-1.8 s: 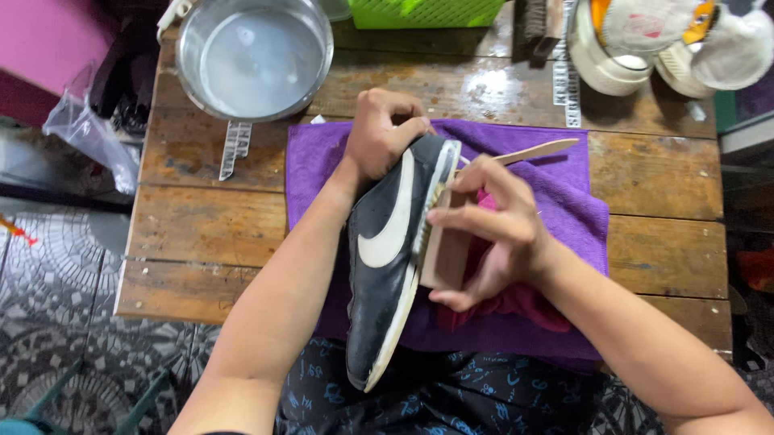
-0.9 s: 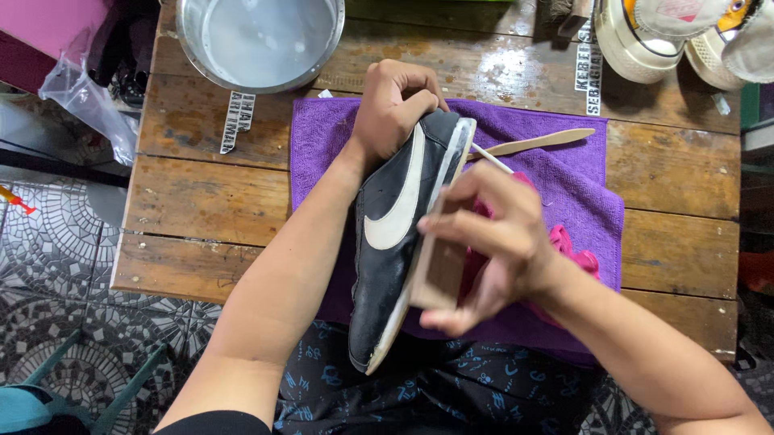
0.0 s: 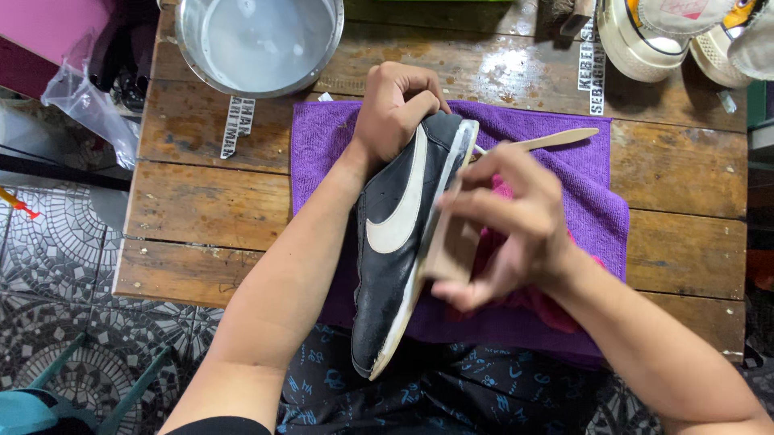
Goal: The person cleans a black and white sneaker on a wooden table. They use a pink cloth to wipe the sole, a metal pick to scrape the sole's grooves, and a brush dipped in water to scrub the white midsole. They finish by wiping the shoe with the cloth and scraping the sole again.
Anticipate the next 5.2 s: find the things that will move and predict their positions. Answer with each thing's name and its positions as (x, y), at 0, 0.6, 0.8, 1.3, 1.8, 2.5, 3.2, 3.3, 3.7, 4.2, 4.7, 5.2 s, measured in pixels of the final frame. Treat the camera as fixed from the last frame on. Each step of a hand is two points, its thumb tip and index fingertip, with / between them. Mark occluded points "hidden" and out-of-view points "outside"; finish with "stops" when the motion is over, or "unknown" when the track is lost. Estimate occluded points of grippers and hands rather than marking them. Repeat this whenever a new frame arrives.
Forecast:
wooden scrub brush: (452, 239) (442, 279) (454, 231) (466, 208) (475, 184) (481, 166) (494, 138) (481, 176) (470, 175) (448, 240) (444, 256) (436, 290)
right hand: (438, 299)/(440, 203) (478, 316)/(411, 255) (431, 274)/(450, 190) (456, 251)/(465, 175) (458, 235)/(477, 157) (472, 222)/(484, 141) (496, 162)/(497, 101) (478, 239)/(481, 151) (454, 225)/(474, 143) (431, 304)/(434, 208) (433, 326)/(430, 221) (430, 361)/(412, 250)

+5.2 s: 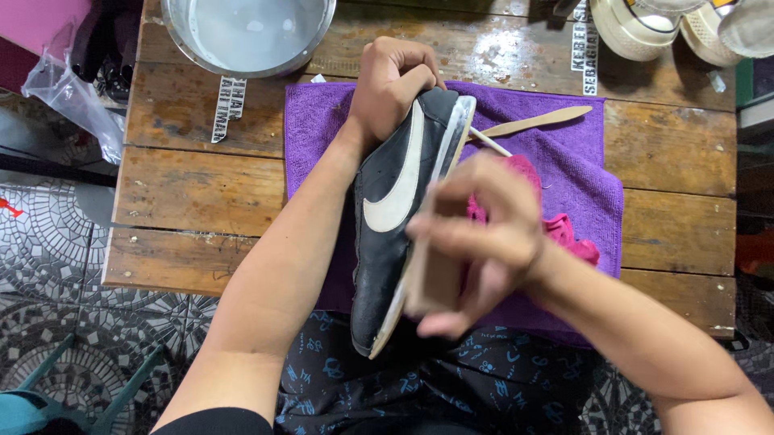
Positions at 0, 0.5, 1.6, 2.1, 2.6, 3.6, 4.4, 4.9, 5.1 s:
black and white sneaker: (397, 221) (394, 221) (394, 221) (400, 201) stops
wooden scrub brush: (435, 266) (417, 284) (401, 331) (497, 216) (453, 278) (424, 335) (443, 300) (458, 220) (436, 338)
left hand: (431, 80)/(442, 95) (430, 81)/(446, 96) (431, 80)/(447, 94) (406, 52)/(414, 75) (407, 52)/(412, 77) (405, 53)/(412, 77) (405, 56)/(422, 72) stops
right hand: (430, 337)/(411, 226) (405, 364)/(394, 253) (396, 403)/(376, 316) (492, 289)/(514, 190) (446, 356)/(448, 254) (436, 400)/(415, 342) (453, 362)/(431, 281) (457, 289)/(446, 191) (452, 402)/(427, 326)

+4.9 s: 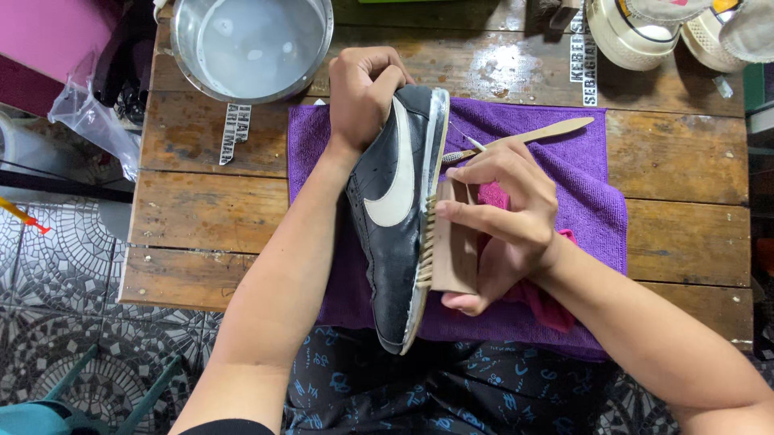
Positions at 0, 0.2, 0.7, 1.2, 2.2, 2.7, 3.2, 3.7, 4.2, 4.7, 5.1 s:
wooden scrub brush: (450, 238) (431, 357) (448, 294) (447, 202) (463, 118) (457, 116) (457, 120) (455, 137) (456, 140) (439, 211) (439, 185)
left hand: (400, 78)/(416, 93) (399, 76)/(415, 91) (398, 76)/(413, 93) (400, 78)/(415, 94) (404, 78)/(410, 98) (403, 78)/(414, 96) (404, 78)/(412, 96) (406, 80)/(414, 90) (435, 93)/(421, 94) (416, 82)/(406, 119) (417, 89)/(415, 108)
right hand: (451, 307)/(438, 209) (446, 422)/(422, 344) (448, 365)/(437, 269) (444, 257)/(444, 171) (468, 155)/(468, 81) (451, 161)/(463, 81) (451, 167)/(464, 89) (442, 185)/(457, 100) (441, 192)/(458, 109) (441, 278)/(430, 187) (427, 230)/(450, 155)

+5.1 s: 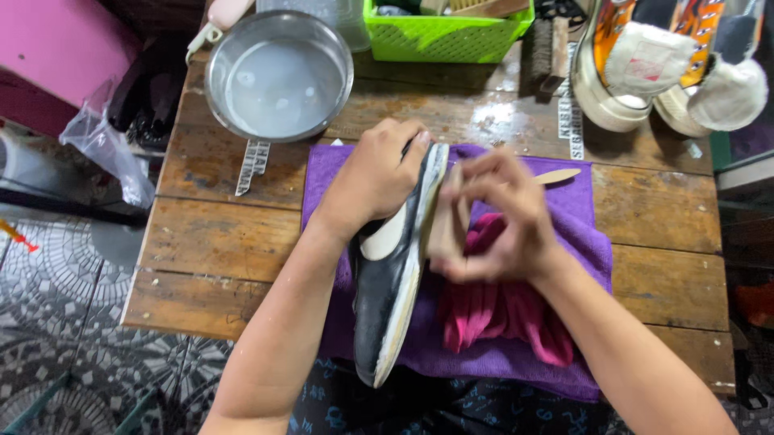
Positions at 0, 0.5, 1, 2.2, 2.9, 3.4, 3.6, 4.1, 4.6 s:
black and white sneaker: (391, 260) (393, 258) (398, 257) (388, 252) (397, 260) (399, 264) (403, 264) stops
wooden scrub brush: (446, 224) (430, 272) (431, 288) (495, 161) (462, 190) (458, 216) (455, 225) (468, 184) (469, 182)
left hand: (426, 137)/(423, 152) (429, 135)/(427, 147) (430, 133)/(430, 144) (431, 133)/(443, 146) (439, 140)/(439, 154) (440, 144)/(440, 155) (442, 144)/(437, 157) stops
right hand: (434, 265)/(456, 197) (418, 328)/(416, 239) (431, 353)/(423, 258) (488, 209)/(514, 143) (445, 227)/(457, 161) (444, 261)/(457, 193) (441, 270)/(451, 203) (452, 221)/(468, 160) (456, 219)/(474, 155)

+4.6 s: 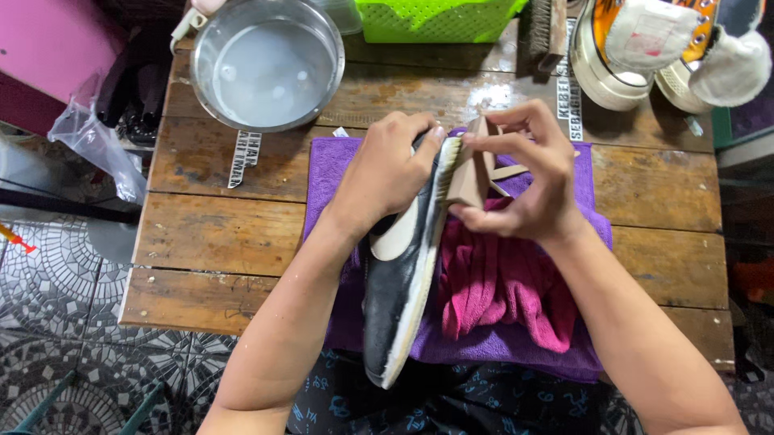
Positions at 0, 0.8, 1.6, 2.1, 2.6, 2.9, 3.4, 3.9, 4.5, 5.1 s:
wooden scrub brush: (466, 169) (472, 171) (479, 170) (479, 139) (471, 151) (466, 169) (457, 204) (453, 222) (458, 219) (446, 283)
right hand: (452, 207)/(470, 140) (455, 204)/(475, 145) (468, 204)/(473, 135) (471, 160)/(482, 105) (457, 190)/(473, 123) (450, 211)/(462, 135) (443, 246)/(452, 181) (439, 274)/(443, 208) (458, 282)/(448, 201) (432, 332)/(437, 250)

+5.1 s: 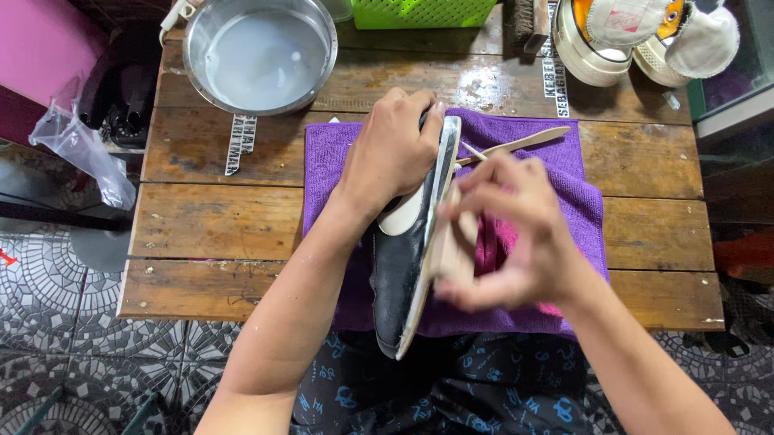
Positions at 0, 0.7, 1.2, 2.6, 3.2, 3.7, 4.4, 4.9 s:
wooden scrub brush: (451, 248) (423, 324) (422, 335) (457, 263) (567, 148) stops
pink cloth: (508, 254) (508, 254) (508, 254) (508, 254) (508, 254) (514, 239) (492, 210) (494, 219)
left hand: (441, 105)/(431, 123) (442, 104)/(432, 125) (442, 103)/(432, 125) (438, 106)/(434, 122) (440, 110)/(457, 96) (434, 116)/(446, 93) (427, 114)/(430, 77) (431, 114)/(432, 81)
right hand: (440, 297)/(440, 218) (407, 379)/(420, 290) (404, 380)/(424, 306) (444, 302)/(459, 244) (559, 230)/(562, 225) (444, 233)/(448, 212) (479, 76)/(473, 62) (448, 108)/(440, 104)

